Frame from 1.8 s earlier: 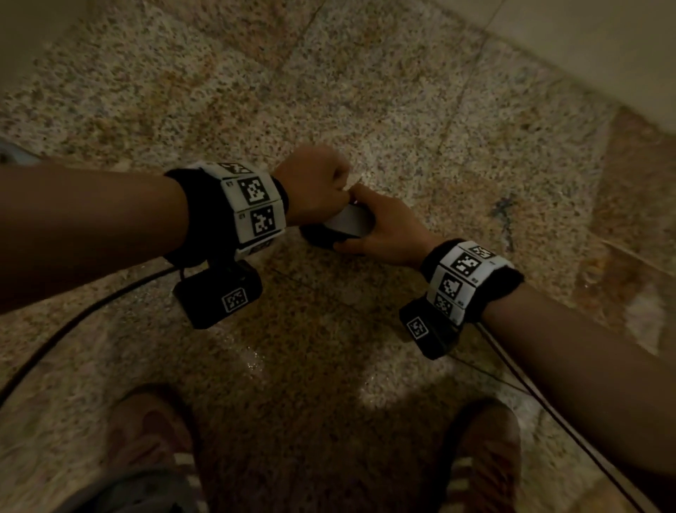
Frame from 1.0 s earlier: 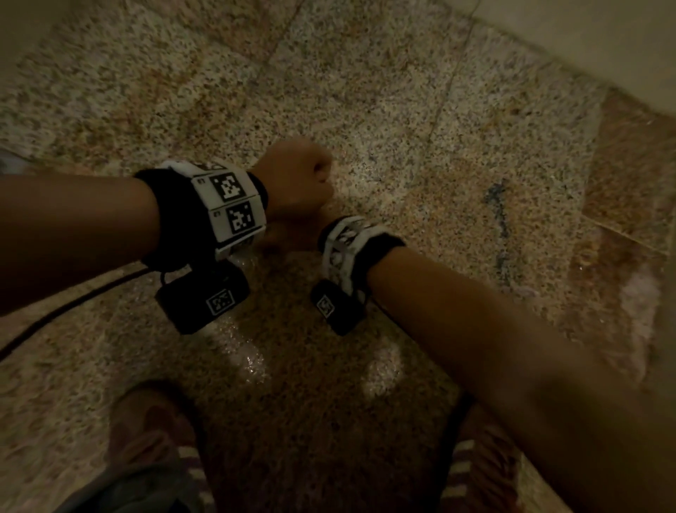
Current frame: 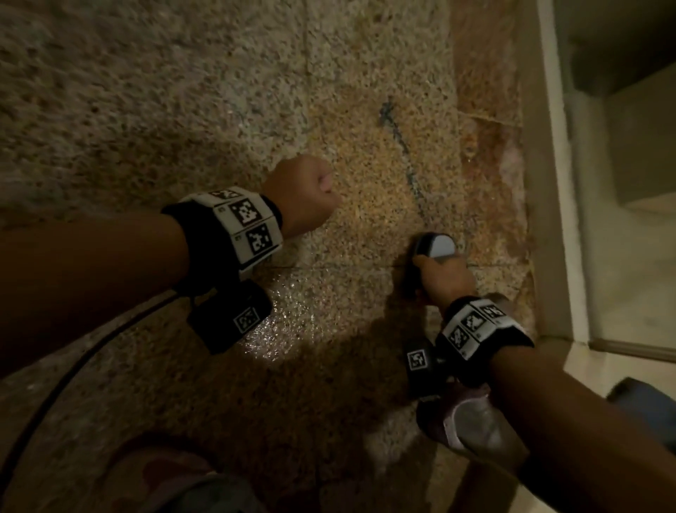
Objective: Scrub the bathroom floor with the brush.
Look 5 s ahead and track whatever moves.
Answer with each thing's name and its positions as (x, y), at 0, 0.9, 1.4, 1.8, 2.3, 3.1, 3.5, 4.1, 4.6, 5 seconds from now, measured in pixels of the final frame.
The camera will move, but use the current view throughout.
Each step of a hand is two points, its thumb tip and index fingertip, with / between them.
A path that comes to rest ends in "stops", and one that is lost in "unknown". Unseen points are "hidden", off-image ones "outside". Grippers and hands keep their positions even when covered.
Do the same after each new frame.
grey and black scrub brush: (433, 261) (259, 235) (229, 212) (340, 186) (251, 124) outside outside (77, 394) (114, 493) (199, 500)
left hand: (327, 191)/(317, 191) (297, 141)/(289, 142) (257, 125)/(244, 120) (219, 102)/(198, 99) (169, 60)/(143, 63) outside outside outside outside outside
right hand: (405, 247)/(430, 262) (237, 248)/(272, 227) (216, 221)/(247, 206) (312, 177)/(348, 181) (216, 121)/(260, 115) outside outside (74, 432)/(56, 385) outside/(122, 497) outside

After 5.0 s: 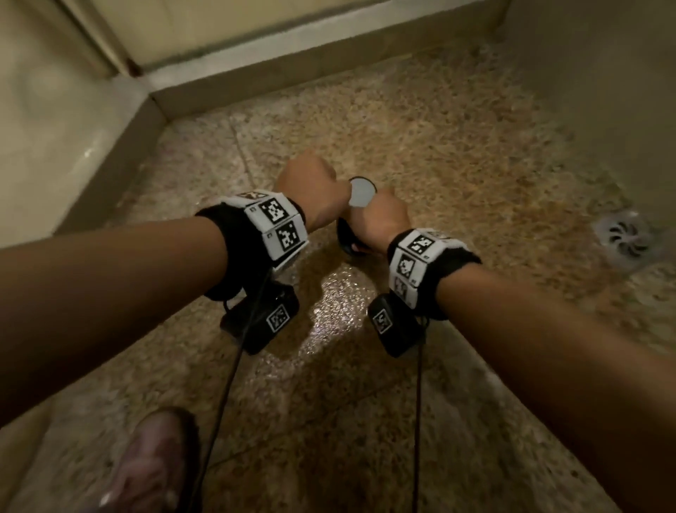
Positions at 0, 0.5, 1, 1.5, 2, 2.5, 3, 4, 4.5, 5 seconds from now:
grey and black scrub brush: (358, 209) (372, 233) (286, 249) (320, 249) (356, 249) (452, 234) (477, 239) (415, 307) (401, 356) (411, 363)
left hand: (337, 183)/(323, 193) (295, 191)/(287, 206) (278, 173)/(259, 198) (308, 163)/(294, 181) (354, 184)/(336, 203) (370, 188)/(351, 203) (394, 188)/(374, 201) (420, 212)/(405, 222) (455, 233)/(436, 247) (459, 224)/(444, 239)
right hand: (339, 201)/(371, 200) (346, 235)/(366, 223) (273, 257)/(285, 250) (267, 232)/(276, 222) (337, 254)/(362, 242) (422, 231)/(454, 217) (458, 229)/(494, 199) (411, 312)/(421, 298) (387, 366)/(397, 333) (396, 379)/(404, 343)

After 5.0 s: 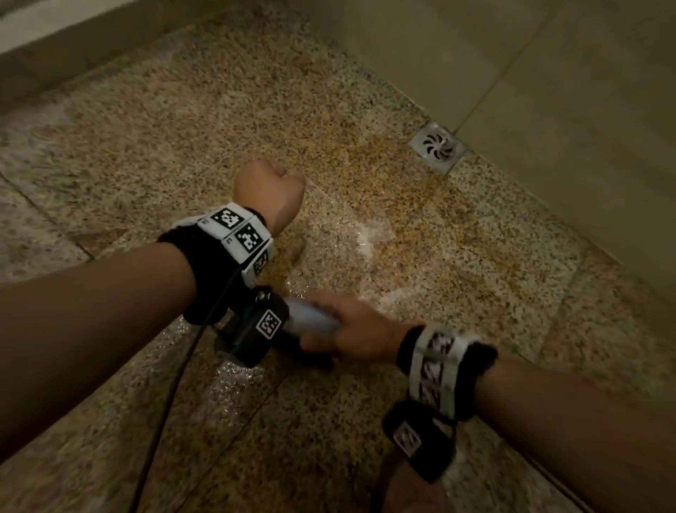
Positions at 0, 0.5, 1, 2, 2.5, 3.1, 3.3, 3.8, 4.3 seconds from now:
grey and black scrub brush: (308, 324) (379, 243) (379, 229) (382, 322) (373, 364) (415, 285) (428, 236) (443, 219) (436, 214)
left hand: (293, 174)/(280, 191) (357, 178)/(347, 197) (366, 189)/(357, 207) (445, 250)/(436, 245) (410, 246)/(401, 251) (408, 183)/(402, 188) (428, 182)/(422, 184) (456, 169)/(446, 171) (435, 160)/(431, 163)
right hand: (299, 345)/(297, 309) (372, 252)/(379, 224) (370, 239)/(373, 212) (376, 335)/(377, 304) (378, 382)/(362, 343) (414, 300)/(406, 268) (425, 247)/(426, 220) (439, 226)/(442, 203) (429, 223)/(438, 202)

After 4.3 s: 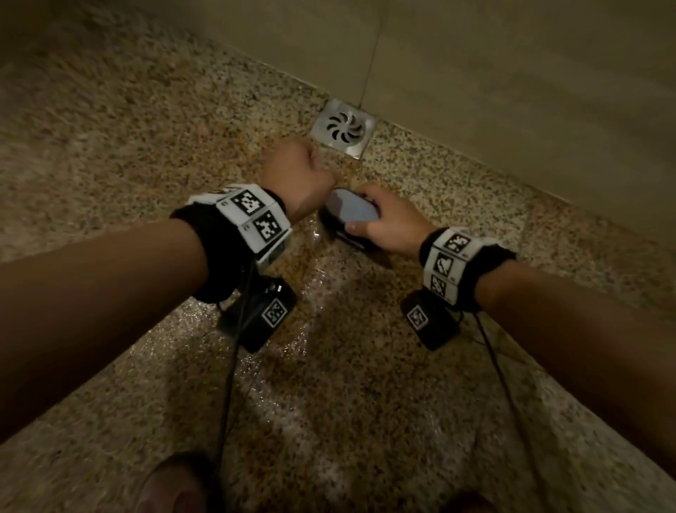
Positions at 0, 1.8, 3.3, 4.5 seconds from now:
grey and black scrub brush: (352, 215) hidden (175, 129) (242, 210)
left hand: (323, 161)/(313, 170) (140, 72)/(120, 75) (112, 83)/(99, 86) (214, 125)/(203, 130)
right hand: (344, 228)/(353, 198) (184, 249)/(182, 237) (140, 129)/(156, 123) (228, 213)/(226, 195)

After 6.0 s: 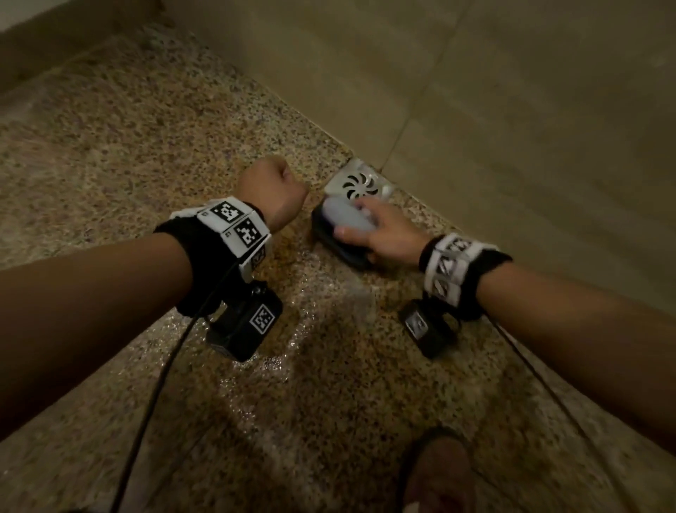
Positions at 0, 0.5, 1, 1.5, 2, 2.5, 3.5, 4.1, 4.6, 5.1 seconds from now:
grey and black scrub brush: (346, 226) (348, 241) (351, 237) (378, 373) (364, 243) (352, 182) (476, 256) (592, 359) (535, 295) (524, 288)
left hand: (297, 181)/(285, 189) (312, 190)/(302, 196) (314, 199)/(306, 202) (341, 217)/(332, 217) (317, 195)/(307, 202) (354, 110)/(349, 105) (462, 213)/(448, 229) (541, 244)/(513, 250) (519, 205)/(499, 209) (396, 132)/(376, 136)
right hand: (333, 233)/(343, 212) (338, 250)/(339, 228) (342, 246)/(339, 224) (393, 397)/(373, 360) (364, 267)/(364, 230) (350, 206)/(357, 175) (458, 241)/(486, 261) (582, 338)/(605, 369) (518, 284)/(546, 304) (504, 265)/(524, 286)

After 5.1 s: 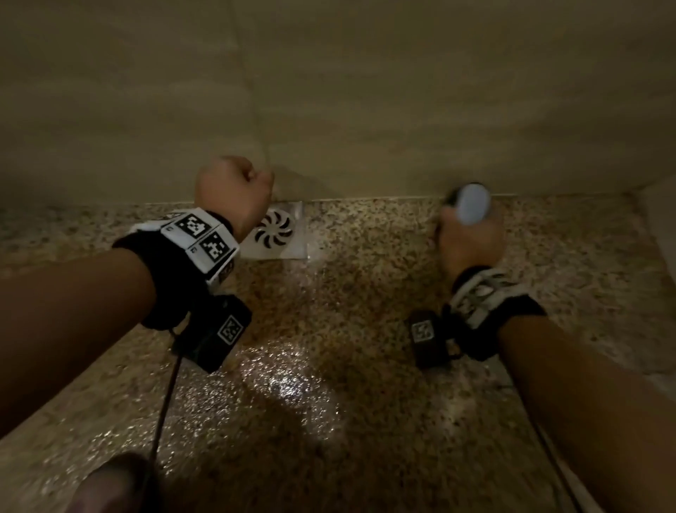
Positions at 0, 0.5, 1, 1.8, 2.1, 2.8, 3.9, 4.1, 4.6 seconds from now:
grey and black scrub brush: (468, 212) (435, 218) (321, 214) (384, 215) (319, 219) (302, 219) (383, 233) (557, 322) outside
left hand: (264, 167)/(250, 189) (263, 176)/(252, 198) (267, 185)/(247, 201) (255, 168)/(232, 189) (242, 167)/(223, 190) (278, 172)/(258, 192) (353, 199)/(347, 223) (423, 253)/(399, 267) (552, 353)/(546, 369)
right hand: (441, 206)/(466, 207) (413, 216)/(451, 208) (298, 212)/(335, 204) (358, 210)/(398, 205) (299, 224)/(337, 204) (283, 229)/(307, 209) (362, 228)/(388, 230) (528, 313)/(578, 323) (663, 460)/outside

